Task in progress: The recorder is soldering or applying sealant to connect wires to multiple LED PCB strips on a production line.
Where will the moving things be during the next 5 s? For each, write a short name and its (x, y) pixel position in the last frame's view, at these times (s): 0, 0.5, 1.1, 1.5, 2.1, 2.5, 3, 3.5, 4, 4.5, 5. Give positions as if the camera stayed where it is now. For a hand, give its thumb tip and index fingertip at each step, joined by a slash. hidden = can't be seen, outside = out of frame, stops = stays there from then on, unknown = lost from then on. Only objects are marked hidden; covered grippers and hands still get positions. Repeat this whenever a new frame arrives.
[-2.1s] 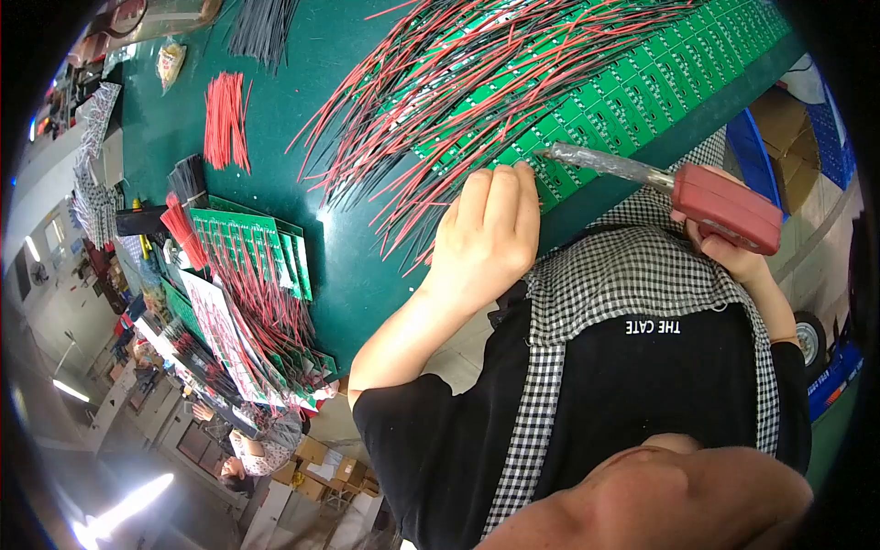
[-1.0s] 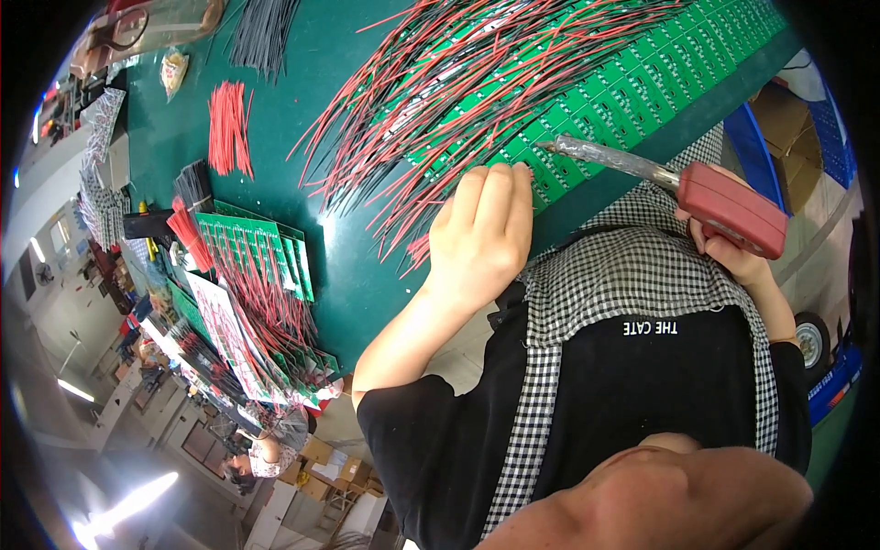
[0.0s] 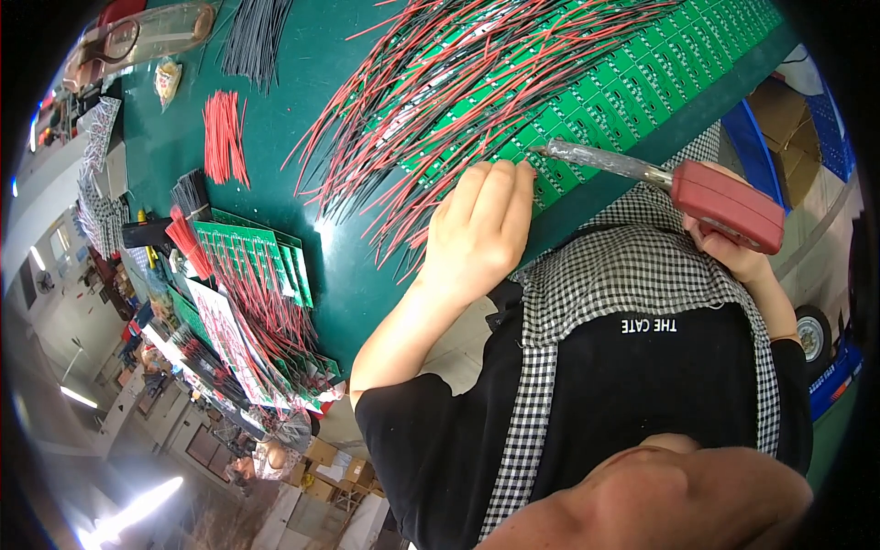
red soldering gun: (710, 199) (710, 202) (723, 198) (716, 201) (732, 192) (726, 197) (732, 195) (736, 191) (736, 192) (741, 191) (737, 197)
left hand: (517, 190)/(523, 167) (514, 192)/(520, 168) (534, 182)/(542, 151) (533, 179)/(539, 149) (538, 179)/(544, 145) (545, 170)/(554, 138) (545, 174)/(556, 140) (558, 161)/(570, 126) (555, 162)/(564, 129) (572, 154)/(583, 125) (569, 153)/(576, 121)
right hand: (705, 244)/(687, 162) (700, 247)/(693, 155) (717, 241)/(708, 149) (705, 231)/(695, 188) (728, 237)/(715, 145) (715, 231)/(708, 160) (728, 241)/(711, 156) (732, 234)/(719, 150) (731, 235)/(714, 151) (738, 234)/(721, 146) (711, 237)/(732, 161)

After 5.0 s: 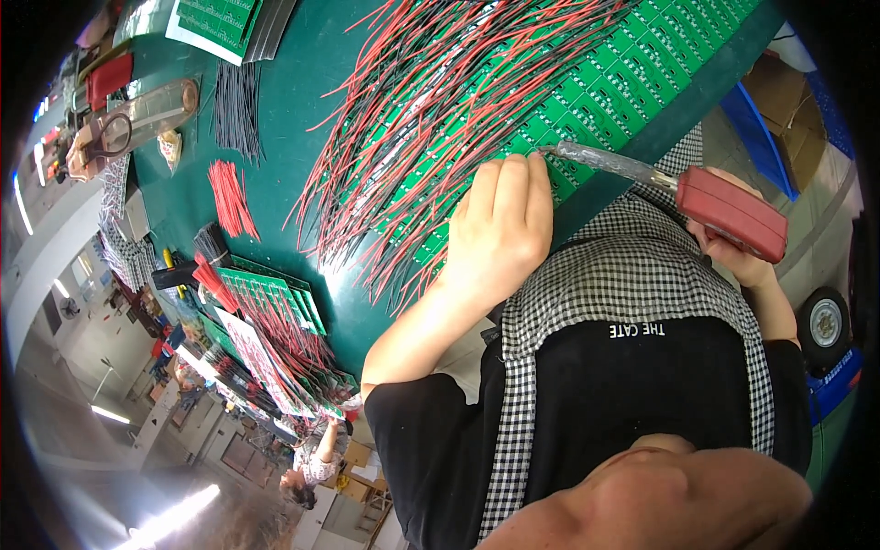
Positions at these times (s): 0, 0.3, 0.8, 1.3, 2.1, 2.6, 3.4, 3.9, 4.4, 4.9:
red soldering gun: (714, 206) (726, 196) (724, 197) (733, 194) (748, 181) (741, 193) (738, 195) (727, 186) (734, 183) (752, 162)
small bunch of red wires: hidden hidden hidden hidden (458, 170) (538, 146) (543, 141) hidden hidden hidden
left hand: (529, 186)/(531, 156) (528, 186)/(531, 155) (538, 169)/(550, 143) (535, 178)/(540, 148) (468, 173)/(462, 166) (552, 141)/(546, 137) stops
right hand: (689, 248)/(706, 169) (721, 249)/(709, 150) (722, 241)/(710, 155) (727, 246)/(711, 159) (744, 235)/(724, 161) (735, 241)/(719, 152) (731, 241)/(724, 145) (719, 231)/(713, 145) (725, 231)/(716, 145) (746, 209)/(734, 154)

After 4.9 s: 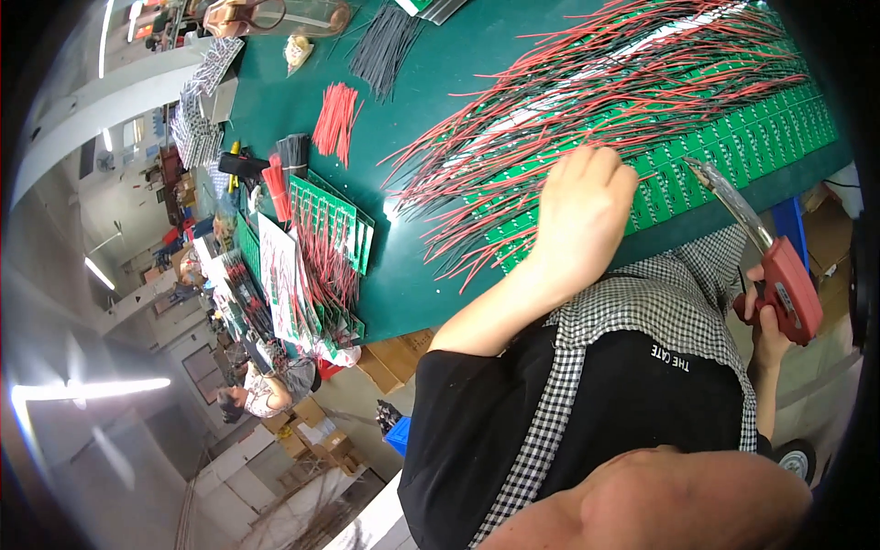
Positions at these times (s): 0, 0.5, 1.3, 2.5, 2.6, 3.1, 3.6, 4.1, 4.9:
red soldering gun: (784, 272) (792, 273) (791, 270) (759, 179) (753, 183) (745, 194) (751, 190) (775, 223) (806, 270)
bunch of short red wires: hidden (341, 106) (335, 130) (673, 279) (669, 283) (668, 282) (685, 273) (695, 266) (648, 153)
left hand: (624, 187)/(622, 181) (351, 122)/(339, 114) (333, 116)/(332, 113) (704, 266)/(704, 268) (703, 262)/(702, 265) (700, 260)/(697, 256) (707, 244)/(708, 244) (727, 255)/(730, 253) (634, 162)/(642, 146)
right hand: (766, 308)/(771, 261) (772, 307)/(777, 258) (771, 303)/(777, 255) (713, 243)/(732, 192) (711, 245)/(729, 197) (716, 252)/(741, 182) (724, 256)/(775, 170) (752, 284)/(800, 194) (768, 296)/(777, 244)

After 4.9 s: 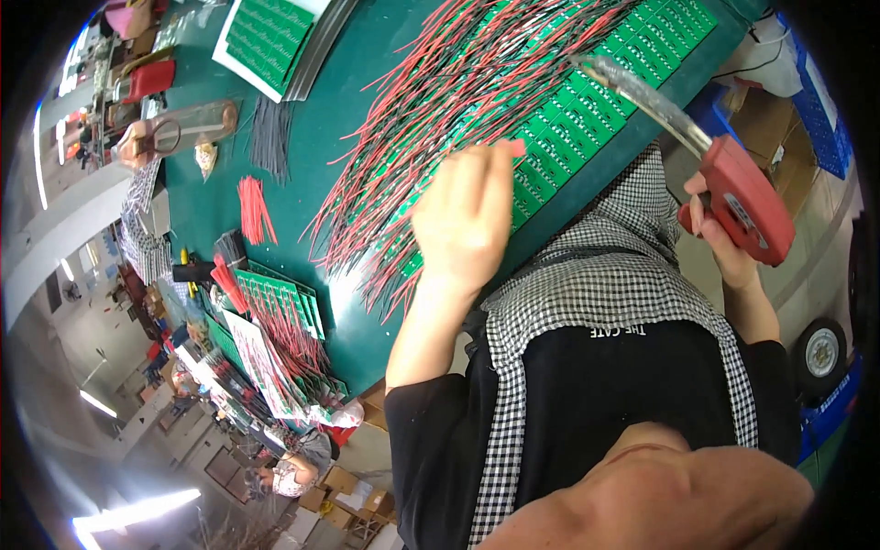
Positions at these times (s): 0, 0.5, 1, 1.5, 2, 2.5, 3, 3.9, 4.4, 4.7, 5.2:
red soldering gun: (734, 183) (706, 231) (695, 232) (707, 227) (718, 224) (706, 217) (704, 227) (717, 218) (710, 221) (708, 222) (728, 212)
bunch of short red wires: (510, 150) (551, 169) (551, 169) (550, 168) (462, 169) (549, 161) (543, 164) (573, 143) stops
left hand: (500, 165)/(500, 147) (537, 184)/(542, 164) (537, 186)/(541, 166) (535, 184)/(540, 162) (449, 190)/(457, 166) (540, 175)/(547, 153) (543, 174)/(555, 152) (562, 158)/(564, 139) (557, 163)/(562, 140) stops
right hand: (699, 228)/(693, 172) (688, 266)/(686, 197) (679, 270)/(681, 201) (690, 264)/(686, 195) (702, 263)/(691, 206) (697, 257)/(686, 197) (690, 262)/(691, 190) (704, 255)/(697, 186) (696, 259)/(695, 188) (695, 257)/(699, 183) (719, 251)/(703, 192)

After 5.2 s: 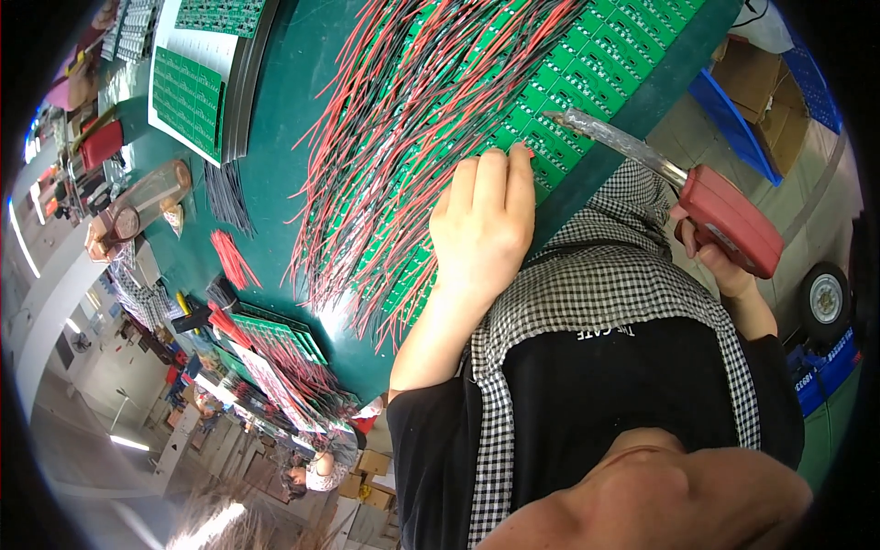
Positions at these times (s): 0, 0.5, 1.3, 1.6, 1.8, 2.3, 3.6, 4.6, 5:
red soldering gun: (715, 208) (709, 208) (725, 203) (723, 206) (713, 205) (710, 208) (732, 200) (732, 206) (735, 196)
bunch of short red wires: (528, 153) (541, 138) (539, 141) (552, 122) (545, 128) (544, 127) (559, 108) (562, 110) (565, 96)
left hand: (513, 176)/(513, 151) (526, 163)/(530, 136) (523, 167)/(526, 134) (528, 155)/(535, 121) (526, 159)/(533, 126) (530, 157)/(534, 121) (542, 143)/(551, 106) (544, 147)/(550, 107) (548, 128)/(552, 92)
right hand: (704, 256)/(687, 181) (696, 256)/(685, 167) (717, 248)/(686, 189) (708, 252)/(697, 164) (700, 251)/(687, 165) (698, 254)/(693, 167) (717, 248)/(706, 167) (716, 255)/(708, 162) (723, 240)/(710, 157)

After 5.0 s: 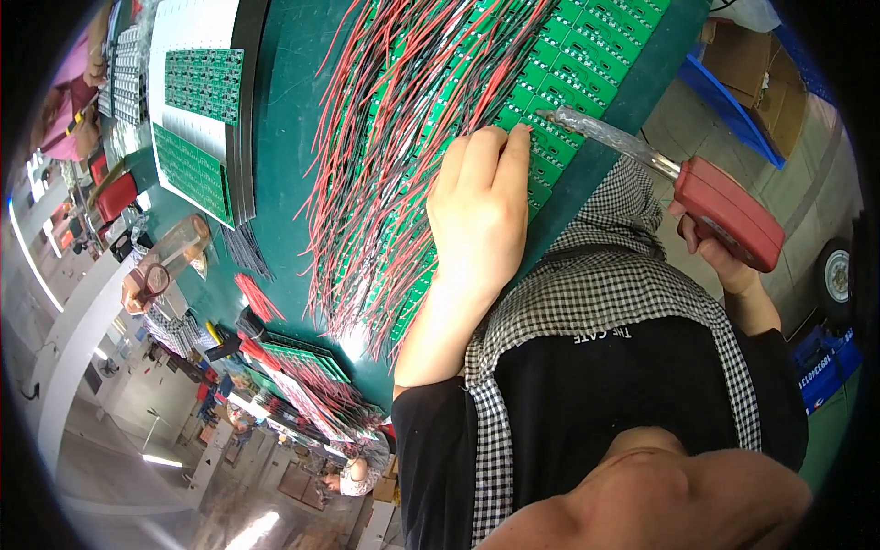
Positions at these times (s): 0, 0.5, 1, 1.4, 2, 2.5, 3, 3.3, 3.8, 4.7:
red soldering gun: (712, 201) (703, 202) (715, 204) (724, 198) (722, 202) (713, 213) (734, 198) (730, 191) (722, 199) (760, 156)
bunch of short red wires: (527, 129) (528, 127) (529, 127) (524, 129) (540, 114) (540, 117) (541, 112) (547, 94) (548, 93) hidden
left hand: (514, 163)/(513, 129) (514, 161)/(519, 128) (517, 160)/(521, 127) (510, 162)/(512, 131) (528, 141)/(534, 120) (530, 144)/(534, 121) (535, 137)/(535, 114) (545, 109)/(538, 104) (542, 107)/(537, 105) (266, 265)/(257, 269)
right hand: (698, 248)/(687, 160) (690, 249)/(681, 161) (695, 250)/(689, 165) (711, 247)/(693, 172) (712, 248)/(698, 163) (690, 257)/(698, 171) (721, 250)/(701, 178) (718, 241)/(701, 166) (702, 240)/(702, 166) (744, 193)/(736, 144)

